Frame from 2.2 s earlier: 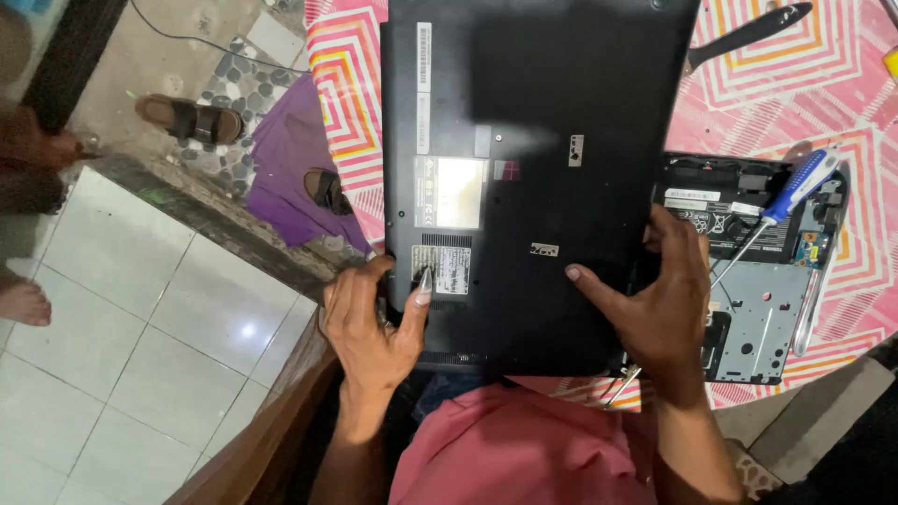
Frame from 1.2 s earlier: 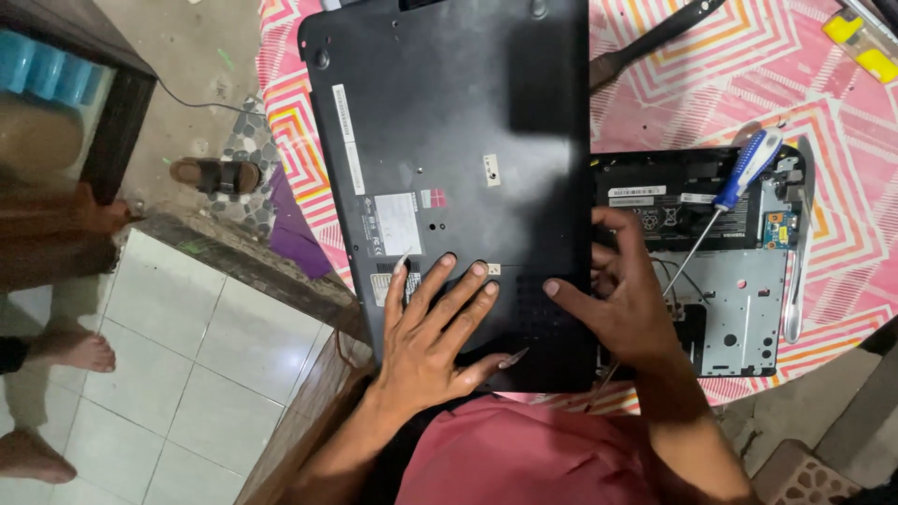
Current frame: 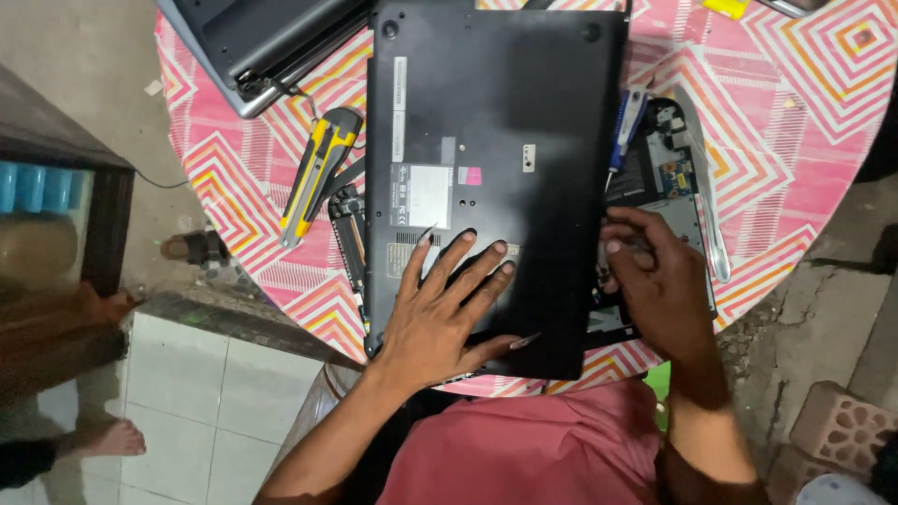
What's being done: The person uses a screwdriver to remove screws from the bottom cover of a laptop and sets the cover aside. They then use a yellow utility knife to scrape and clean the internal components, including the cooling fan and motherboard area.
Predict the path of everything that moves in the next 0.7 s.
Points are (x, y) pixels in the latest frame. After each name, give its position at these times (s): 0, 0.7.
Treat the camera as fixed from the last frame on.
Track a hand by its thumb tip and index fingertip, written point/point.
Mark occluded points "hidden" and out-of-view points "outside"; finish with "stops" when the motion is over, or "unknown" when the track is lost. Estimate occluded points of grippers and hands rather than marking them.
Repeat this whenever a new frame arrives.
black laptop bottom cover: (491, 194) (505, 215)
blue-handled screwdriver: (612, 175) (713, 232)
left hand: (524, 341)/(514, 269) (511, 342)/(507, 290)
right hand: (613, 244)/(610, 210) (681, 245)/(701, 249)

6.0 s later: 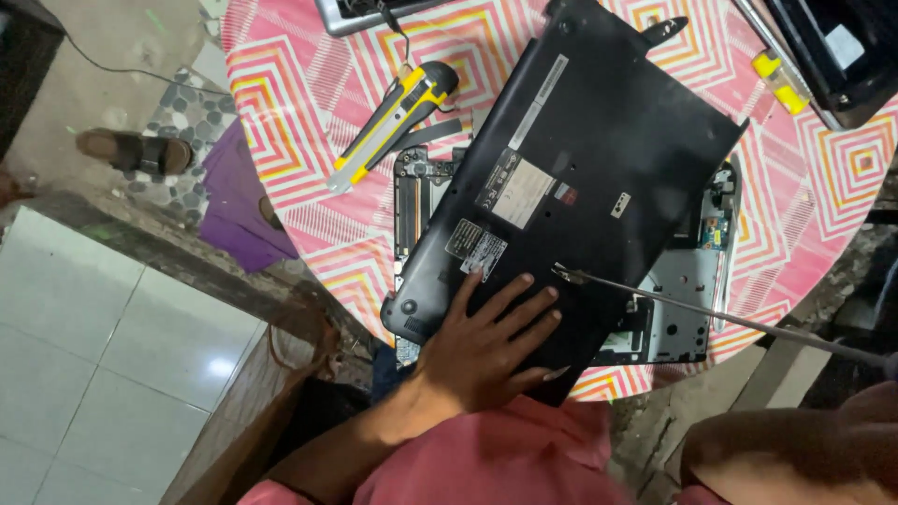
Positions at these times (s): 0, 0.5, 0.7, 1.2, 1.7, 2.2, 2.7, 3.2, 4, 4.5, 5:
black laptop bottom cover: (558, 208) (557, 215) (559, 223) (565, 237) stops
blue-handled screwdriver: hidden (776, 365) (773, 350) (875, 483) outside outside (872, 443) (851, 370) (839, 367) (832, 407) (862, 400)
left hand: (548, 377)/(556, 322) (554, 383)/(556, 320) (554, 386)/(556, 326) (562, 381)/(564, 342) (665, 325)/(637, 317) (642, 306)/(633, 289) (657, 335)/(614, 308) (645, 310)/(633, 297) (626, 299)/(603, 289) (628, 306)/(606, 292) (632, 316)/(614, 295)

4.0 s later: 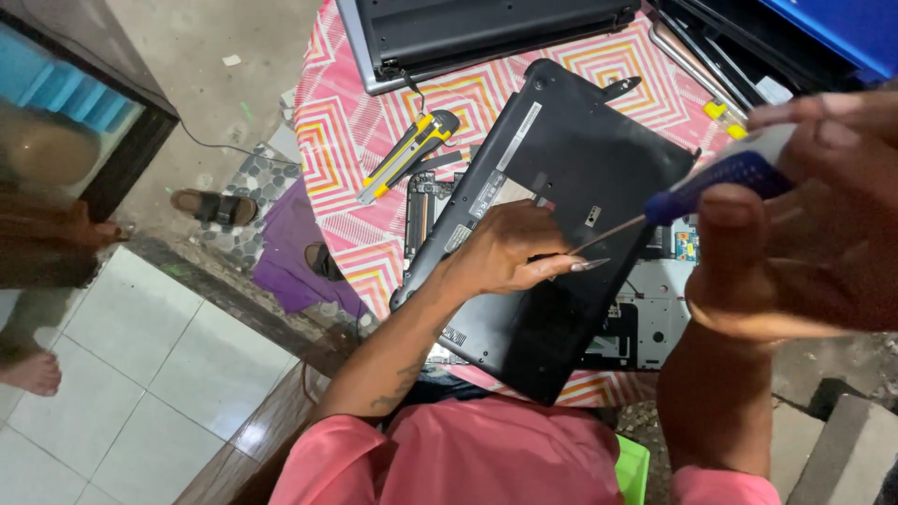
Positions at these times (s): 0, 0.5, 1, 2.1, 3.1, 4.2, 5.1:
black laptop bottom cover: (542, 229) (542, 229) (542, 229) (542, 229) (542, 229) (551, 223) (560, 262)
blue-handled screwdriver: (645, 217) (654, 253) (647, 225) (627, 236) (685, 255) hidden (666, 397)
left hand: (578, 262)/(563, 260) (579, 267)/(565, 262) (572, 262)/(565, 256) (587, 267)/(552, 265) (585, 273)/(559, 265) (475, 239)/(459, 200) (470, 222)/(455, 206)
right hand: (740, 215)/(819, 140) (856, 231)/(836, 201) (741, 230)/(818, 156) (581, 231)/(595, 247) (770, 248)/(807, 173) unknown

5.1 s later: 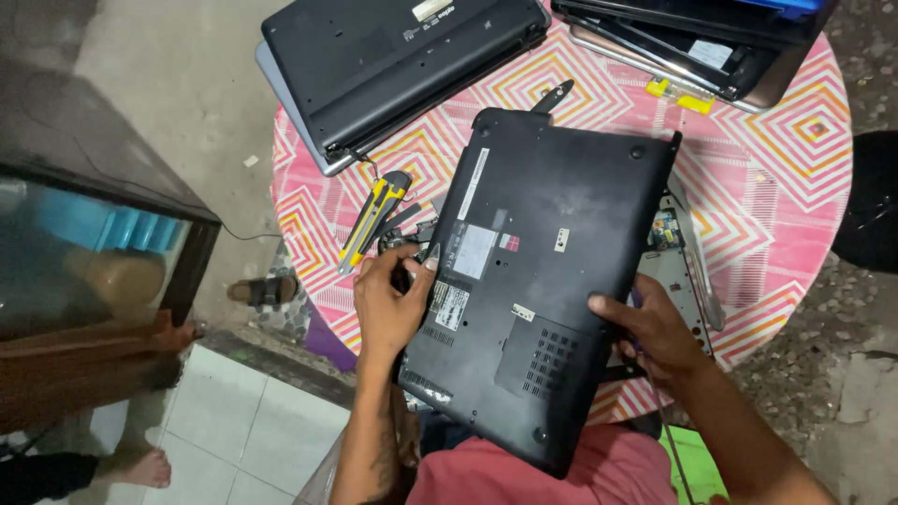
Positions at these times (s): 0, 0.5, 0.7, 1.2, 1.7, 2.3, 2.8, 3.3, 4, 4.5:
black laptop bottom cover: (530, 281) (562, 270) (580, 252) (540, 212) (530, 206) (491, 183) (336, 95) (385, 61) (377, 91) (377, 91)
blue-handled screwdriver: (657, 400) (651, 382) (648, 374) (643, 356) (642, 414) (635, 387) (629, 363) (707, 423) outside hidden
left hand: (431, 266)/(416, 254) (306, 327)/(305, 306) (283, 408)/(323, 372) (490, 373)/(487, 325) (467, 339)/(501, 310) (465, 314)/(456, 275) (342, 227)/(331, 198) (377, 152)/(369, 144) (439, 361)/(451, 340) (562, 443)/(575, 432)
right hand: (586, 299)/(592, 286) (640, 307)/(634, 259) (665, 287)/(657, 227) (600, 257)/(597, 214) (586, 252)/(577, 206) (555, 257)/(547, 225) (590, 299)/(563, 309) (698, 372)/(661, 374) outside/(867, 449) unknown

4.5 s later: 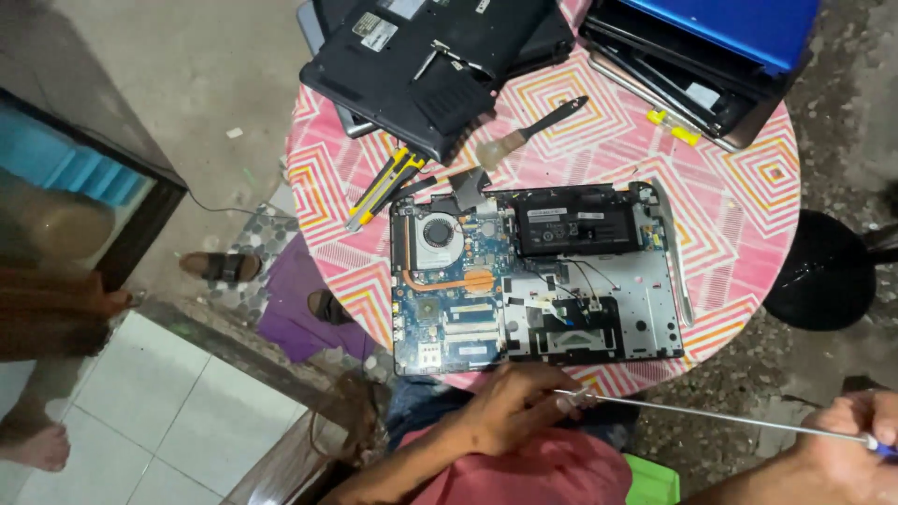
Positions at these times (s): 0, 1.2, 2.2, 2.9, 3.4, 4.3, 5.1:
blue-handled screwdriver: hidden (745, 154) (594, 108) (650, 145) (633, 140) (611, 138) (612, 118)
small thin grey metal plate: (469, 187) (469, 187) (485, 175) (419, 221) (354, 192) (326, 174) (334, 145)
left hand: (570, 390)/(577, 387) (494, 223)/(490, 201) (495, 199)/(490, 174) (395, 184)/(398, 179) (365, 191)/(339, 165) (391, 209)/(361, 166) (378, 189)/(355, 154)

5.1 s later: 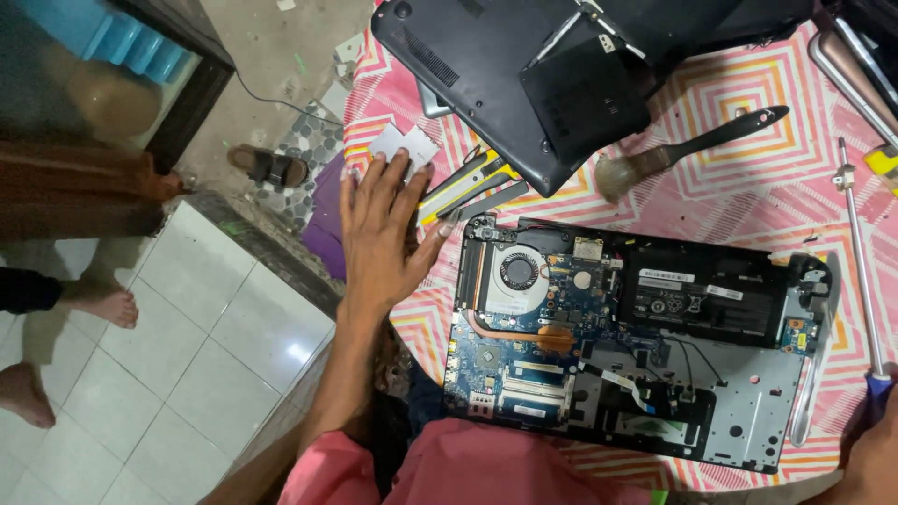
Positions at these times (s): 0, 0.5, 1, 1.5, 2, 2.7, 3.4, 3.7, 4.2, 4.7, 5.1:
yellow and black utility knife: (467, 182) (467, 182) (468, 186) (474, 204) (581, 387) (581, 387) (677, 432) (729, 391) (712, 372) (705, 372) (724, 396)
left hand: (450, 223)/(428, 170) (452, 228)/(439, 201) (455, 230)/(435, 198) (445, 238)/(440, 213) (529, 394)/(544, 359) (566, 389)/(578, 358) (604, 425)/(629, 363) (537, 347)/(535, 283) (533, 333)/(531, 285) stops

